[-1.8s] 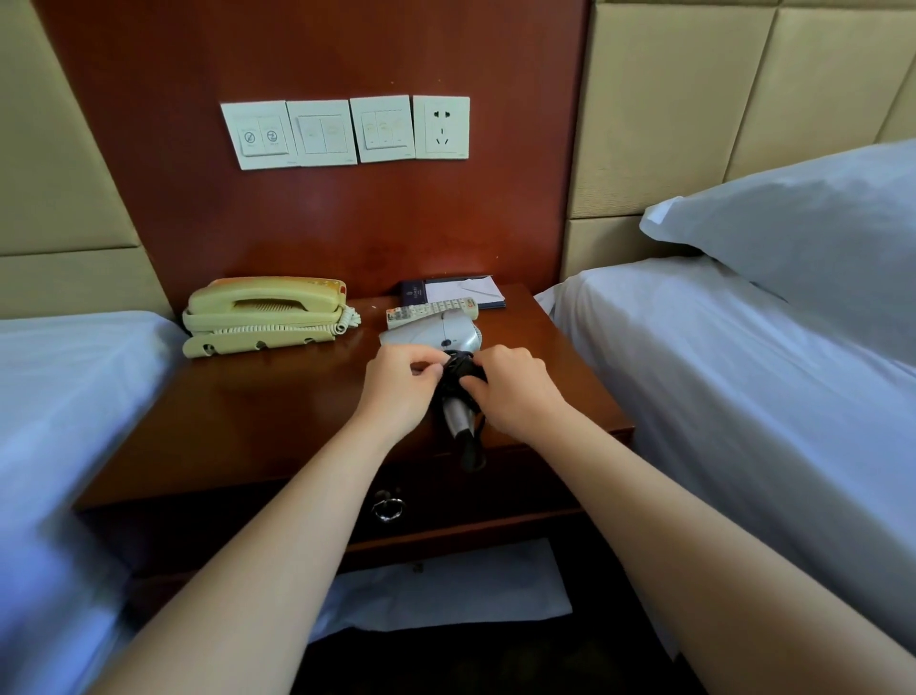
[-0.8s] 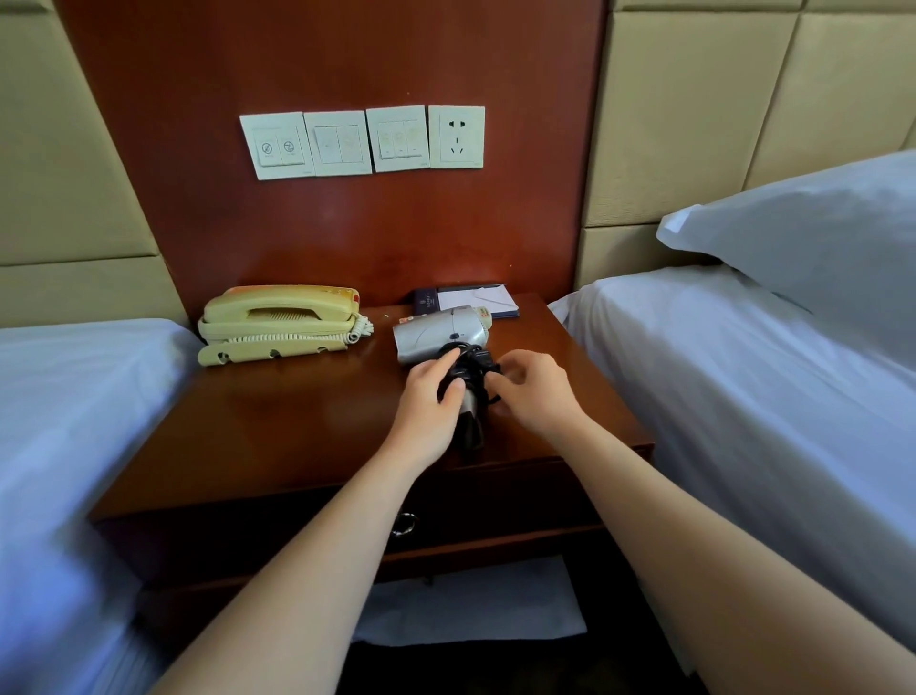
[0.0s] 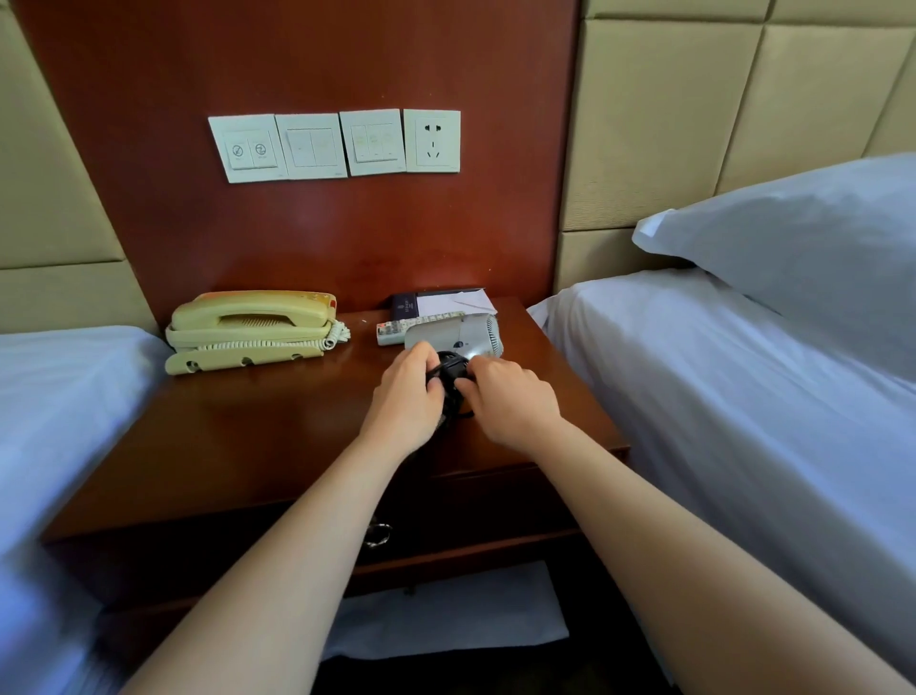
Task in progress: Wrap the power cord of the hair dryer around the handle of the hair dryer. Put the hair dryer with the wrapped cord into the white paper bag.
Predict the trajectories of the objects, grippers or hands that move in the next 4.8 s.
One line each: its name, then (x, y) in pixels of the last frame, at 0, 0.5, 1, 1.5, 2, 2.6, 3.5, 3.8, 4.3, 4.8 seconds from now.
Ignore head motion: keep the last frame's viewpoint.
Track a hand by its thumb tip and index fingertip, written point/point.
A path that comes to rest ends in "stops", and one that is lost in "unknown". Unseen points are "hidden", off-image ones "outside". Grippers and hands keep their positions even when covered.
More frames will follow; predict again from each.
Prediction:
white bag with gold logo: (441, 613) (441, 613) (441, 613) (441, 613) (441, 613) (441, 613) (372, 646) (338, 692) outside (75, 137)
left hand: (432, 375)/(436, 374) (435, 387)/(427, 356) (453, 386)/(434, 353) (444, 438)/(429, 409) (380, 660)/(391, 660) (372, 666)/(371, 678) (312, 669)/(304, 668) (230, 687)/(222, 665) outside unknown
right hand: (459, 371)/(474, 374) (456, 375)/(470, 375) (486, 388)/(492, 389) (481, 442)/(483, 449) (457, 636)/(454, 649) (435, 662)/(450, 678) (433, 646)/(427, 637) (436, 656)/(424, 662) (457, 503)/(424, 524) outside

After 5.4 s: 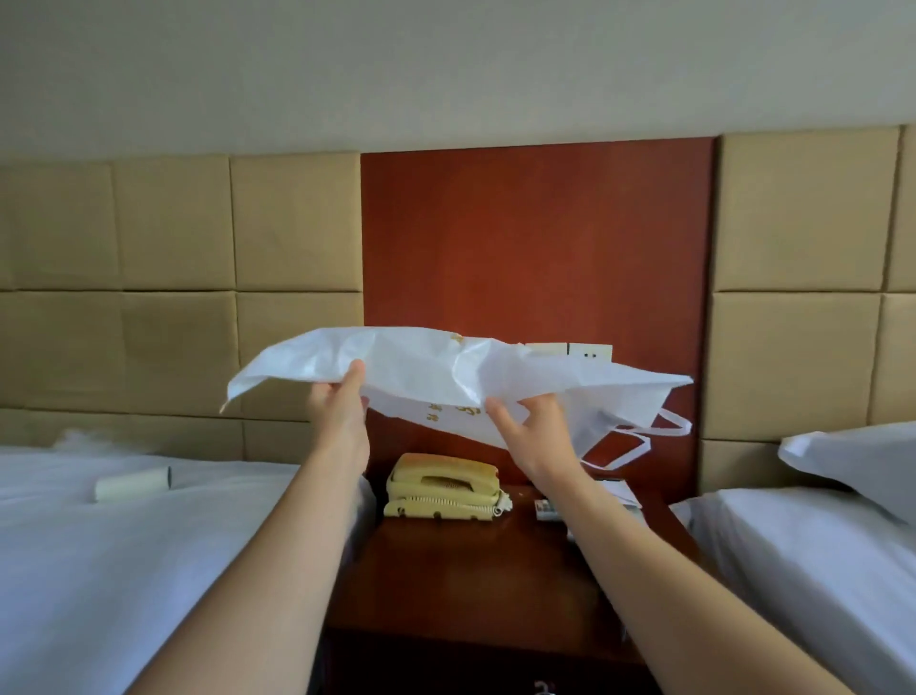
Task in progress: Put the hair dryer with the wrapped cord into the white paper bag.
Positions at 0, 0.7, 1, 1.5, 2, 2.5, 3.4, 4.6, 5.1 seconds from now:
white bag with gold logo: (461, 381) (423, 488) (419, 500) (419, 500) (415, 506) (414, 518) (470, 516) (457, 562) (450, 538)
left hand: (361, 363)/(353, 351) (372, 521)/(359, 536) (409, 556)/(393, 571) (500, 560)/(504, 561) (502, 536)/(498, 563) (448, 552)/(457, 535) (432, 424)/(419, 428) (457, 429)/(437, 453) (405, 392)/(393, 414)
right hand: (487, 398)/(479, 400) (467, 558)/(461, 607) (544, 565)/(541, 603) (568, 568)/(575, 558) (513, 578)/(492, 561) (498, 569)/(485, 582) (527, 590)/(525, 578) (418, 594)/(418, 554) (445, 561)/(435, 563)

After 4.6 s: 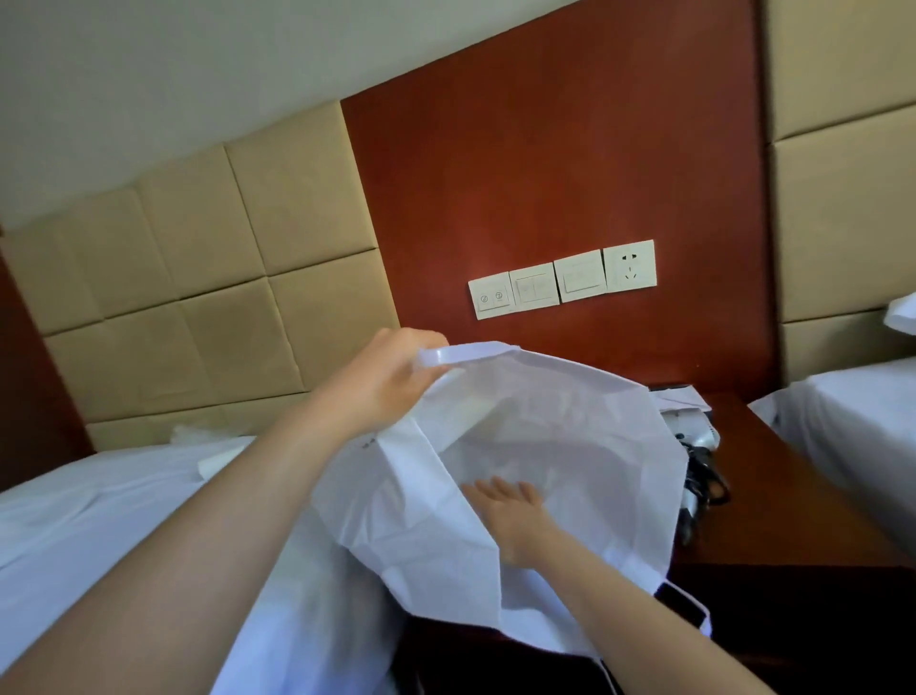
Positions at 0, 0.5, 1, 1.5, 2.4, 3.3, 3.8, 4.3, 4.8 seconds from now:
silver hair dryer with black cord: (696, 461) (696, 461) (696, 461) (696, 461) (693, 452) (707, 422) (618, 459) (538, 476) (528, 470)
white bag with gold logo: (494, 487) (486, 466) (520, 468) (526, 481) (505, 467) (532, 461) (532, 481) (521, 490) (539, 493)
left hand: (448, 356)/(427, 383) (390, 329)/(389, 354) (470, 338)/(450, 365) (505, 369)/(478, 387) (464, 356)/(438, 372) (490, 339)/(474, 353) (520, 351)/(491, 361) (500, 346)/(460, 359) (483, 340)/(456, 387)
right hand: (463, 521)/(462, 485) (483, 488)/(479, 492) (633, 421)/(650, 463) (695, 456)/(733, 455) (689, 444)/(712, 454) (746, 412)/(719, 410) (622, 438)/(631, 450) (528, 457)/(532, 460) (515, 460)/(528, 464)

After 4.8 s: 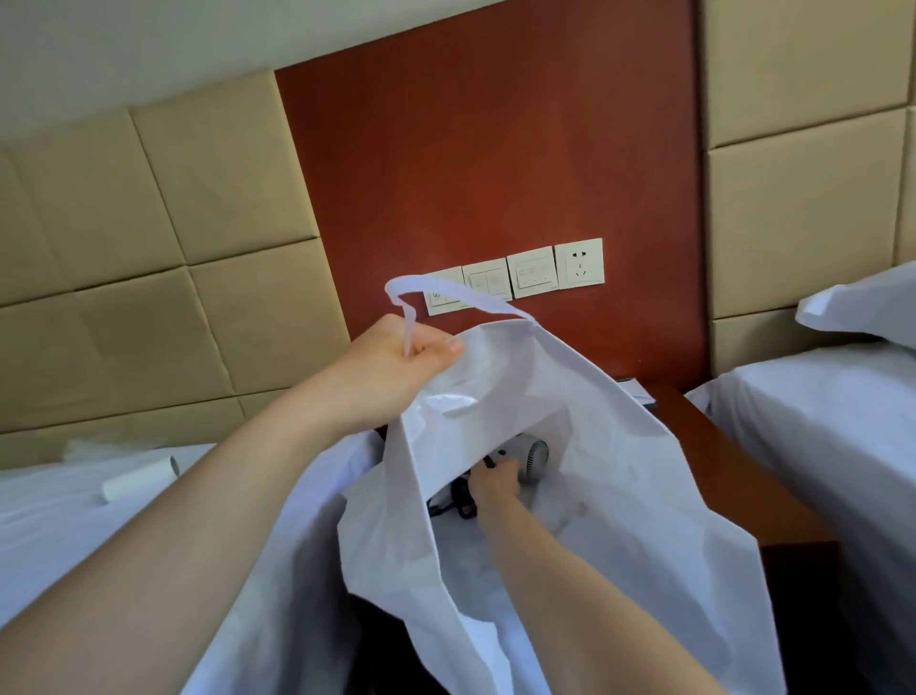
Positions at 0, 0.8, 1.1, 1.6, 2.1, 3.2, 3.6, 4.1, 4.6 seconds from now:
silver hair dryer with black cord: (490, 470) (510, 490) (510, 490) hidden hidden hidden hidden hidden hidden
white bag with gold logo: (522, 502) (532, 579) (566, 640) (572, 630) (544, 598) (530, 614) (532, 614) (516, 608) (486, 516)
left hand: (459, 337)/(429, 389) (488, 377)/(444, 400) (541, 502)/(479, 498) (491, 569)/(483, 582) (435, 655)/(409, 670) (423, 686)/(426, 672) outside outside/(345, 681) (260, 523)/(290, 520)
right hand: (477, 461)/(489, 464) (544, 512)/(532, 522) (657, 531)/(650, 561) (682, 461)/(692, 480) (644, 538)/(645, 529) (657, 619)/(637, 614) (700, 603)/(714, 631) (720, 585)/(675, 491) (658, 459)/(631, 474)

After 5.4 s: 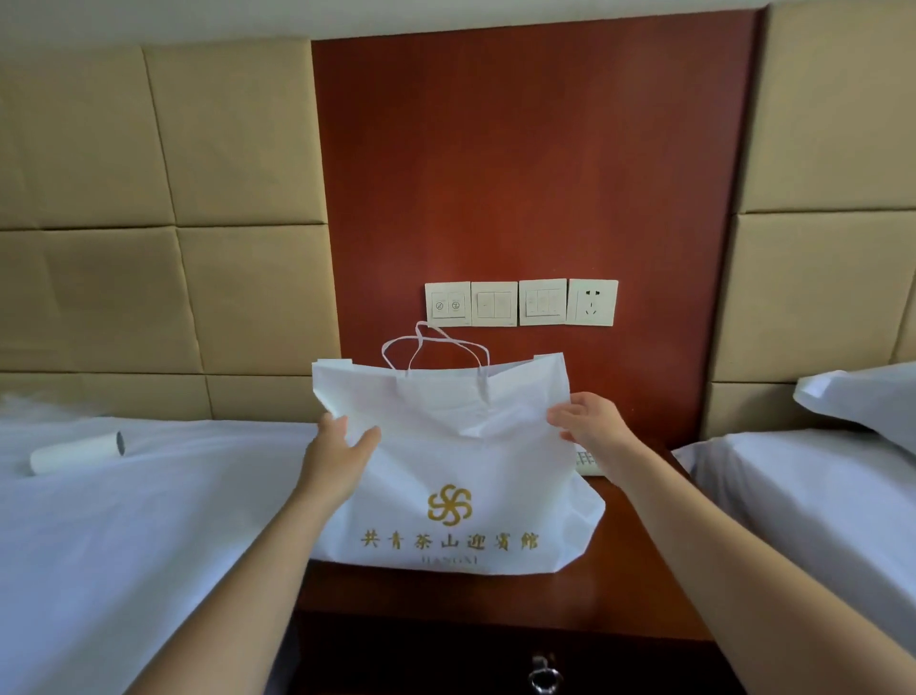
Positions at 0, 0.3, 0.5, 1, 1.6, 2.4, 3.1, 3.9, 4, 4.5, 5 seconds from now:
white bag with gold logo: (451, 470) (455, 478) (451, 490) (436, 496) (467, 508) (531, 548) (564, 554) (567, 542) (564, 533) stops
left hand: (373, 426)/(350, 420) (398, 448)/(355, 409) (465, 460)/(459, 423) (492, 479)/(491, 445) (517, 496)/(506, 471) (588, 530)/(566, 502) (579, 536)/(553, 512) (510, 494)/(484, 498) (505, 491)/(478, 495) (501, 499)/(484, 474) (509, 691)/(504, 658)
right hand: (542, 417)/(556, 408) (524, 461)/(537, 445) (520, 462)/(525, 459) (529, 504)/(540, 510) (611, 526)/(590, 551) (665, 520)/(640, 498) (578, 510)/(581, 503) (579, 501)/(590, 481) (581, 494)/(589, 474) (605, 504)/(605, 480) (646, 680)/outside

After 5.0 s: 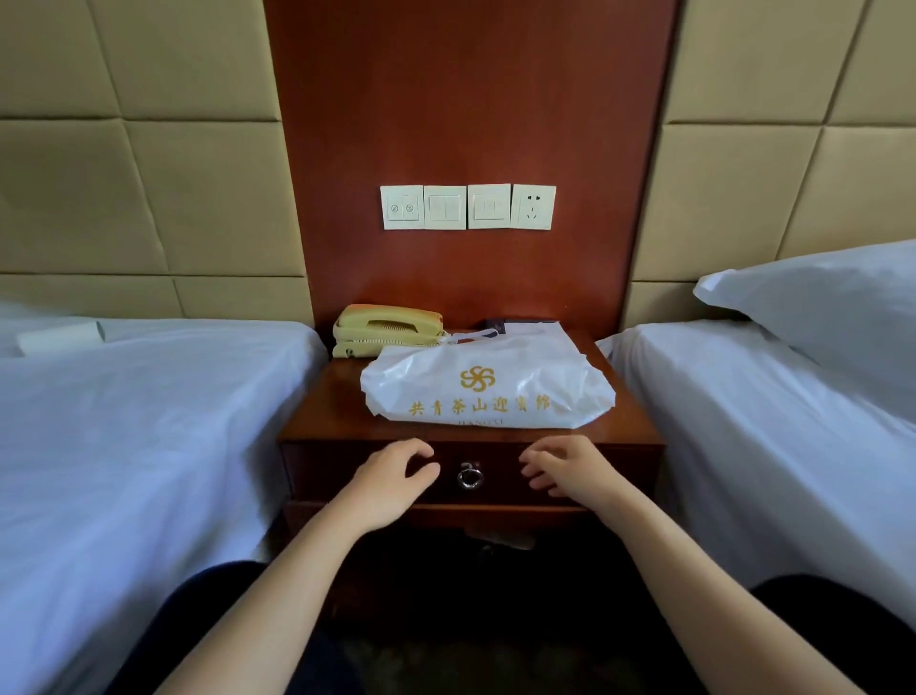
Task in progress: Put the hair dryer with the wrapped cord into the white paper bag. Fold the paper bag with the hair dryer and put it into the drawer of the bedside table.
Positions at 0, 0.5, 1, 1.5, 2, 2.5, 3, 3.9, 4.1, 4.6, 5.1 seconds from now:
white bag with gold logo: (487, 378) (487, 378) (487, 378) (487, 378) (487, 378) (487, 378) (483, 382) (487, 385) (487, 382) (482, 388) (468, 405)
wooden drawer with ring pull: (469, 473) (469, 475) (467, 478) (469, 559) (469, 628) (483, 489) stops
left hand: (436, 461)/(436, 450) (454, 485)/(453, 480) (437, 468)/(429, 443) (425, 526)/(424, 512) (431, 574)/(394, 619) (460, 490)/(444, 520) (418, 351)/(393, 353) (437, 376)/(398, 380) (449, 365)/(411, 380) (419, 365)/(401, 391) (399, 393)/(373, 401)
right hand: (529, 451)/(518, 461) (478, 478)/(477, 480) (472, 473)/(462, 489) (506, 508)/(512, 521) (494, 570)/(530, 609) (485, 507)/(503, 535) (519, 341)/(525, 340) (512, 351)/(583, 346) (508, 349)/(579, 351) (513, 361)/(551, 386) (514, 382)/(567, 382)

